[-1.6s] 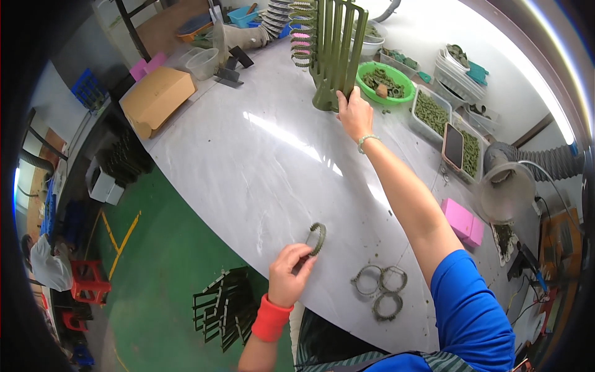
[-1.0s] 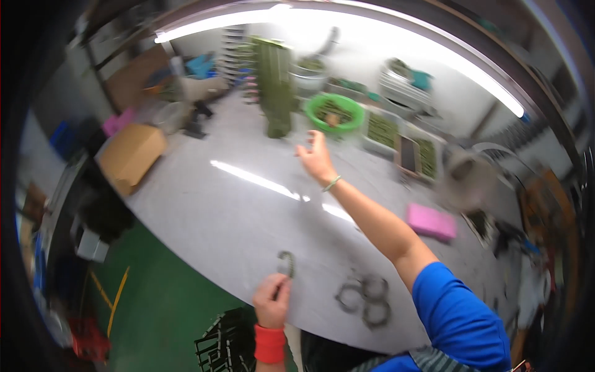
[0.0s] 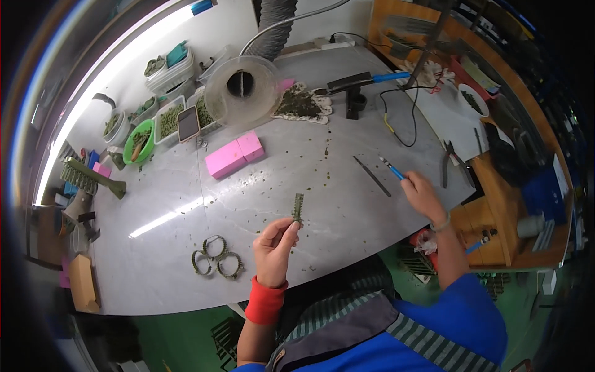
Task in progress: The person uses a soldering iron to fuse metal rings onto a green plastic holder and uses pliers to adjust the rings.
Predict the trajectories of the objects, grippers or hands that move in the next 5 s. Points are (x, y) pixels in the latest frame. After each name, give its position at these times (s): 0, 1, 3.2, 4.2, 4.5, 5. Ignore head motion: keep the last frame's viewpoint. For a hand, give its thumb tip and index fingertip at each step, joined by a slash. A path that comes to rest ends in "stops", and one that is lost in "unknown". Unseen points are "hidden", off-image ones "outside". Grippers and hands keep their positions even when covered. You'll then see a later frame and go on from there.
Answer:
green ridged bangle ring: (297, 208) (292, 210) (290, 223) (285, 220) (284, 219) (261, 204)
blue-handled cutting pliers: (393, 170) (322, 217) (331, 217) (371, 205) stops
left hand: (294, 226)/(296, 220) (294, 230)/(293, 223) (292, 243)/(290, 233) (294, 241)/(293, 229) (296, 240)/(291, 227) (251, 225)/(256, 215)
right hand: (395, 188)/(403, 180) (344, 237)/(332, 206) (351, 240)/(339, 211) (298, 232)/(292, 226) (297, 234)/(292, 227) (280, 220)/(274, 215)

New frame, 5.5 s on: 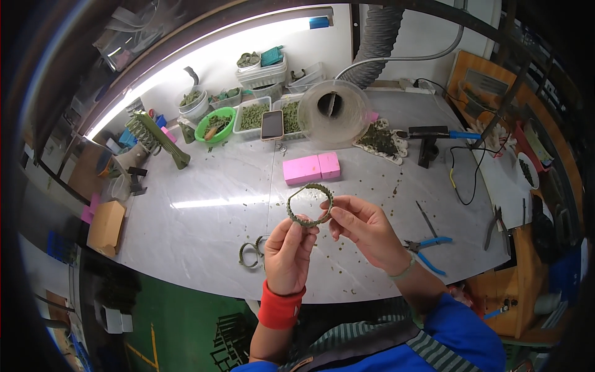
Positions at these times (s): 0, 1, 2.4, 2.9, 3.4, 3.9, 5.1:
green ridged bangle ring: (310, 205) (303, 205) (291, 216) (305, 217) (311, 221) (315, 221) (336, 232)
blue-handled soldering iron: (447, 134) (447, 134) (447, 134) (447, 134) (447, 134) (447, 134) (435, 139)
black soldering iron stand: (429, 140) (429, 140) (429, 140) (429, 140) (429, 140) (429, 140) (422, 157)
left hand: (289, 229)/(299, 218) (287, 221)/(307, 208) (276, 220)/(285, 204) (280, 227)/(275, 207) (290, 230)/(284, 213) (291, 234)/(286, 217) (319, 238)/(319, 230)
right hand: (337, 212)/(322, 206) (316, 228)/(312, 211) (310, 241)/(310, 225) (322, 229)/(321, 211) (330, 226)/(325, 207) (330, 224)/(326, 205) (429, 179)/(432, 177)

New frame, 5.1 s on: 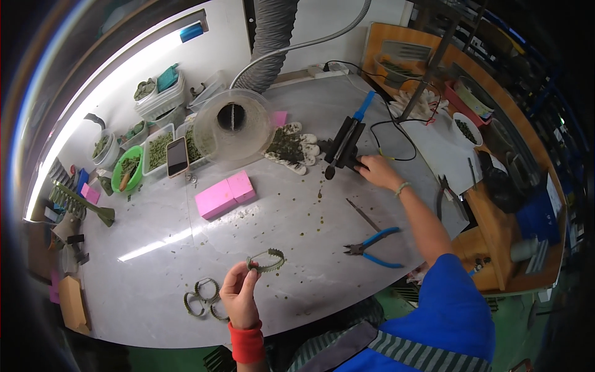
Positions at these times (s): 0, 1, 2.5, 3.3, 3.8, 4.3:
green ridged bangle ring: (267, 260) (274, 262) (266, 254) (285, 264) (280, 268) (279, 269)
left hand: (251, 272)/(248, 263) (261, 273)/(258, 264) (259, 273)/(259, 266) (277, 283)/(287, 274) (278, 288)/(287, 279) (281, 288)/(288, 279)
right hand: (357, 167)/(360, 164) (364, 99)/(363, 104) (365, 173)/(364, 169) (294, 275)/(288, 271) (290, 280)/(284, 276) (289, 281)/(287, 278)

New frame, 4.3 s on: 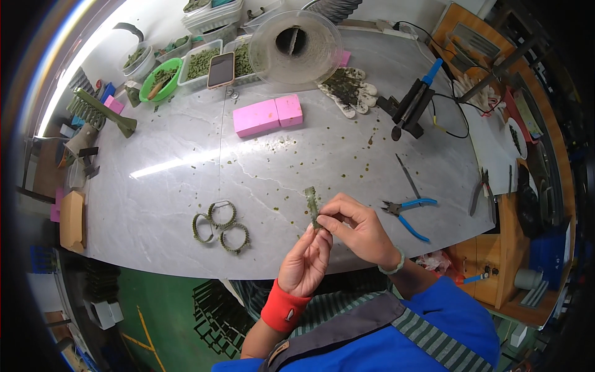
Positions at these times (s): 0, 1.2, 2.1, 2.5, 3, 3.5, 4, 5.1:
green ridged bangle ring: (312, 206) (310, 207) (313, 217) (304, 208) (318, 193) (321, 194) (333, 199) (307, 208)
left hand: (307, 229)/(318, 220) (305, 230)/(313, 217) (299, 241)/(285, 223) (288, 225)/(287, 214) (302, 211)/(306, 203) (302, 207)/(306, 203) (323, 207)/(320, 196) (308, 229)/(305, 224)

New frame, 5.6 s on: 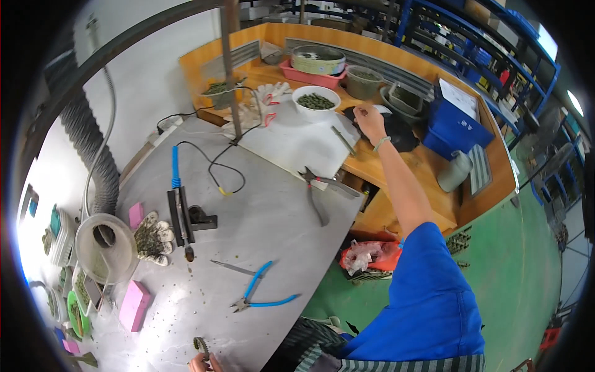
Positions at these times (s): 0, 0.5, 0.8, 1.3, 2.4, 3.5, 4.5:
green ridged bangle ring: (201, 348) (199, 343) (198, 340) (196, 335) (199, 348) (208, 319) (214, 297)
blue cardboard box with papers: (458, 110) (463, 110) (458, 106) (398, 80) (394, 89) stops
left hand: (212, 356)/(205, 354) (200, 342)/(194, 341) (202, 340)/(197, 336) (202, 349)/(197, 342) (207, 357)/(202, 356) (211, 334)/(201, 327) (214, 311)/(203, 306)
right hand: (354, 109)/(356, 110) (459, 119)/(465, 114) (458, 120)/(463, 116) (406, 102)/(413, 97) (451, 112)/(452, 112) (334, 160)/(324, 156) (250, 244)/(244, 239)

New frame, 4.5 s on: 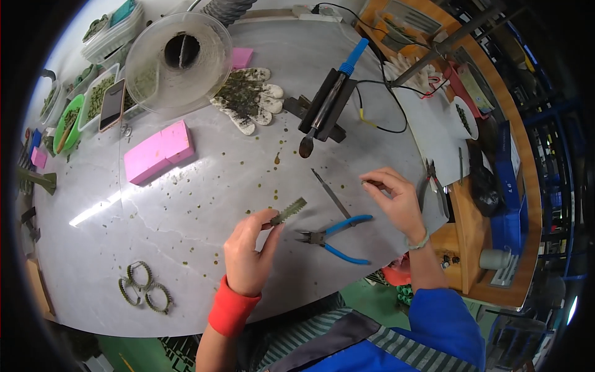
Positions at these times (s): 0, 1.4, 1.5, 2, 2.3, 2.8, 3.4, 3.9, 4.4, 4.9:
green ridged bangle ring: (289, 211) (279, 199) (279, 199) (279, 199) (279, 199) (279, 199) (279, 199) (279, 199) (272, 207) (269, 232)
left hand: (278, 227)/(273, 213) (254, 357)/(248, 359) (251, 360)/(246, 364) outside (204, 358)/(206, 351) (231, 362)/(230, 354) outside/(230, 366) (249, 254)/(254, 241) (266, 236)/(264, 226) (256, 224)/(252, 216)
right hand: (367, 187)/(366, 178) (305, 324)/(310, 313) (303, 325)/(306, 318) (275, 342)/(267, 330) (242, 352)/(230, 345) (244, 343)/(242, 342) (249, 349)/(246, 347) (354, 191)/(353, 180) (353, 200)/(348, 198) (333, 219)/(328, 212)

